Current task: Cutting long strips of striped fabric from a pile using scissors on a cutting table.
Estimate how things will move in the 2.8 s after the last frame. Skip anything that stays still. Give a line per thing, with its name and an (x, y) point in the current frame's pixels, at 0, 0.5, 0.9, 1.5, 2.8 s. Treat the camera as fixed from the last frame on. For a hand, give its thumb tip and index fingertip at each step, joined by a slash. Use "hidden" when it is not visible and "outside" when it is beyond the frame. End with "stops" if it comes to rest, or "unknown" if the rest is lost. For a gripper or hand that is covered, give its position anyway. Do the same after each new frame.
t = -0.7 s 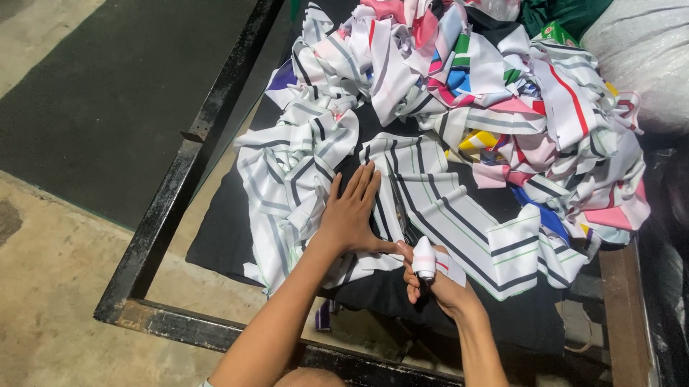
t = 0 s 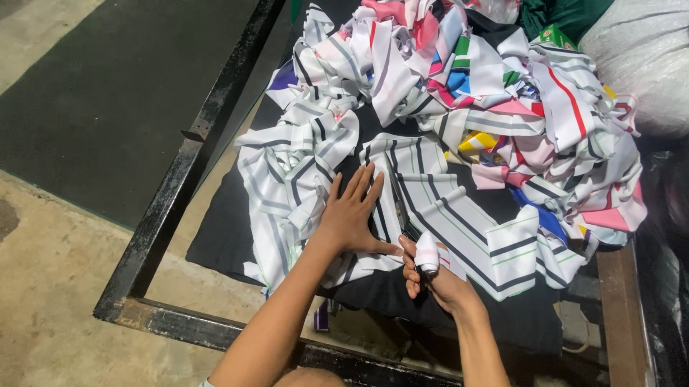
left hand: (403, 254)/(383, 175) (401, 256)/(383, 176) (400, 259)/(384, 177) (391, 212)/(385, 175) (386, 204)/(373, 169)

